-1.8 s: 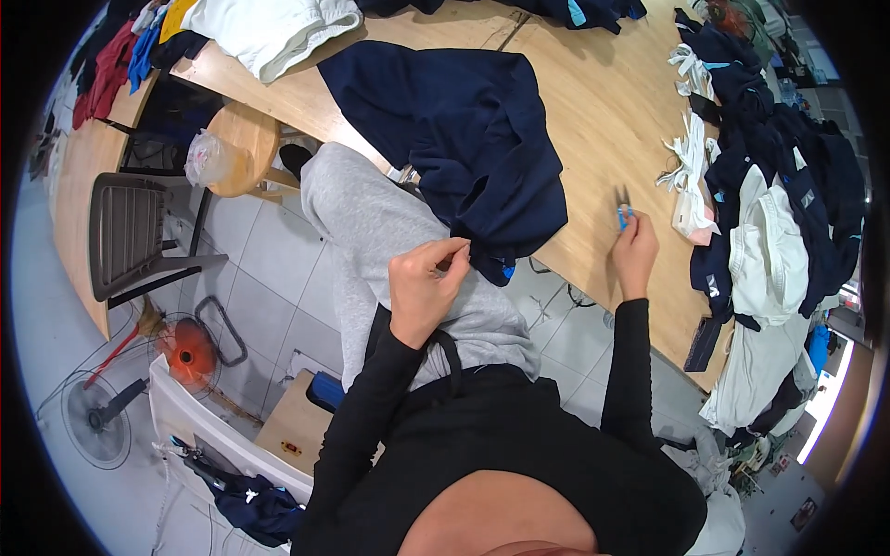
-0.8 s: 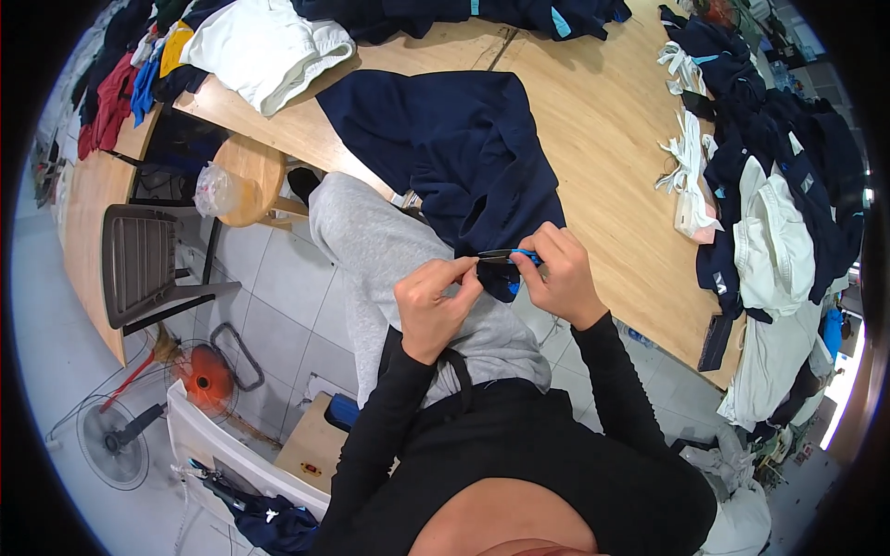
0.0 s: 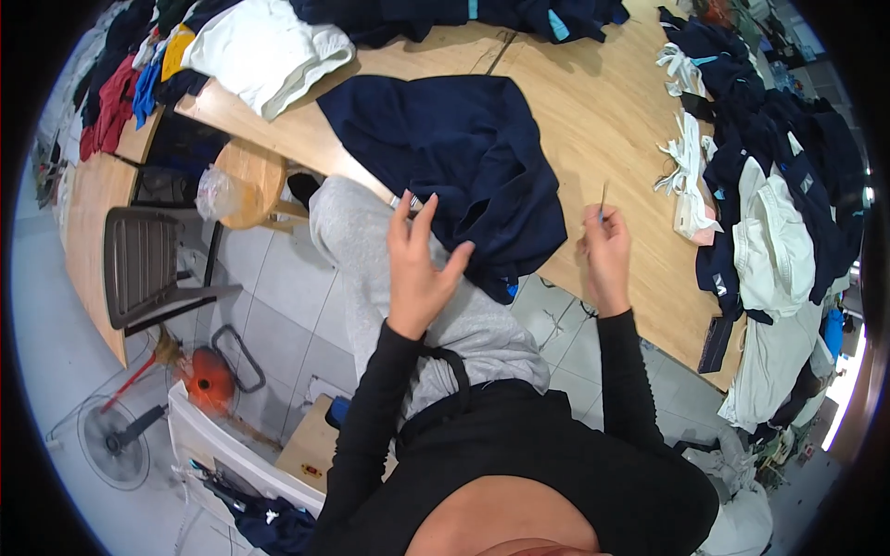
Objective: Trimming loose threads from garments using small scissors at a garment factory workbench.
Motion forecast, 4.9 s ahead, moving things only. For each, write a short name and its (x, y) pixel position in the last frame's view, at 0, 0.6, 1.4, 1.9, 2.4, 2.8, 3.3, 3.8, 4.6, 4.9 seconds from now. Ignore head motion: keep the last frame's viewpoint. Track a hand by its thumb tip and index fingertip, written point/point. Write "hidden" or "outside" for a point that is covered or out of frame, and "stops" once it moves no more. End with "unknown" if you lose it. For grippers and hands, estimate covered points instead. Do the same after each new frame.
small blue-handled thread snips: (602, 210) (647, 205) hidden (821, 406) (731, 173) (705, 131) (705, 129) (712, 132) (696, 126) (605, 126)
navy garment with blue trim: (466, 167) (526, 166) (820, 341) (782, 363) (746, 320) stops
left hand: (461, 247)/(432, 198) (567, 227)/(573, 193) (569, 210)/(570, 170) (564, 210)/(566, 170) (568, 213)/(565, 173) (565, 216)/(562, 176) (573, 217)/(571, 176) (573, 217)/(571, 176) (577, 218)/(575, 178) (573, 208)/(565, 173)
right hand: (586, 212)/(586, 215) (607, 200)/(612, 191) unknown

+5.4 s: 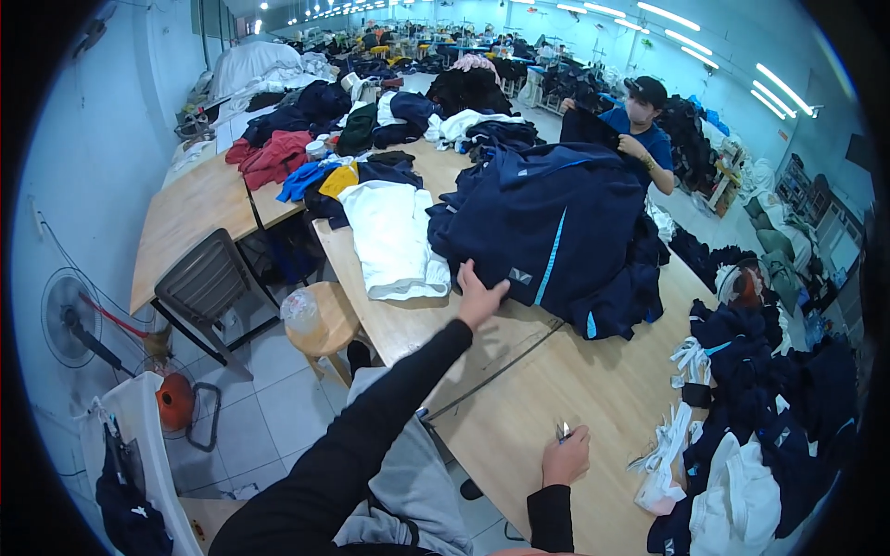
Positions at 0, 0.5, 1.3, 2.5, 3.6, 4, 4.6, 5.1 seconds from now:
small blue-handled thread snips: (565, 434) (579, 438) (602, 477) (572, 490) (513, 474) (590, 503) (550, 493) (504, 485)
navy garment with light blue stripes: (545, 229) (581, 246) (516, 437) (513, 440) (518, 436) (515, 441) (505, 431) (502, 438)
left hand: (525, 290)/(494, 269) (549, 320)/(539, 324) (466, 470)/(476, 452) (502, 465)/(499, 456) (495, 461)/(495, 458) (343, 385)/(341, 371) (409, 435)/(415, 411) (449, 482)/(453, 466)
right hand: (569, 447)/(579, 444) (576, 444)/(588, 439) (604, 462)/(600, 459) (578, 471)/(572, 466) (512, 472)/(523, 468) (584, 491)/(591, 496) (522, 475)/(525, 479) (490, 472)/(485, 478)

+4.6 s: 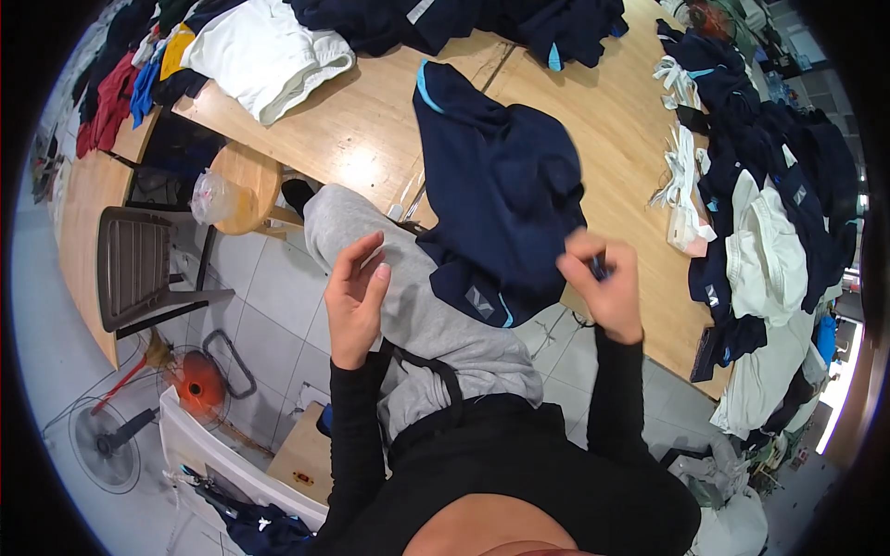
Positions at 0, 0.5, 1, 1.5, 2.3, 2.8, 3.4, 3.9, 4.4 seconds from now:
small blue-handled thread snips: (601, 264) (532, 262) (637, 235) (766, 282) (705, 243) (719, 293) (699, 256) (578, 260) (537, 283)
navy garment with light blue stripes: (501, 195) (498, 202) (509, 207) (639, 282) (544, 263) (544, 302) (542, 286) (501, 268) (493, 271)
left hand: (393, 267)/(381, 234) (472, 291)/(465, 270) (452, 294)/(453, 283) (591, 239)/(608, 215) (453, 331)/(450, 308) (458, 354)/(469, 345) (473, 341)/(486, 336) (477, 264)/(482, 258) (477, 267)/(480, 262)
right hand: (557, 250)/(562, 254) (509, 253)/(506, 262) (611, 215)/(610, 203) (746, 275)/(749, 269) (658, 215)/(661, 205) (686, 259)/(688, 246) (660, 230)/(663, 221) (556, 235)/(549, 220) (505, 269)/(507, 264)

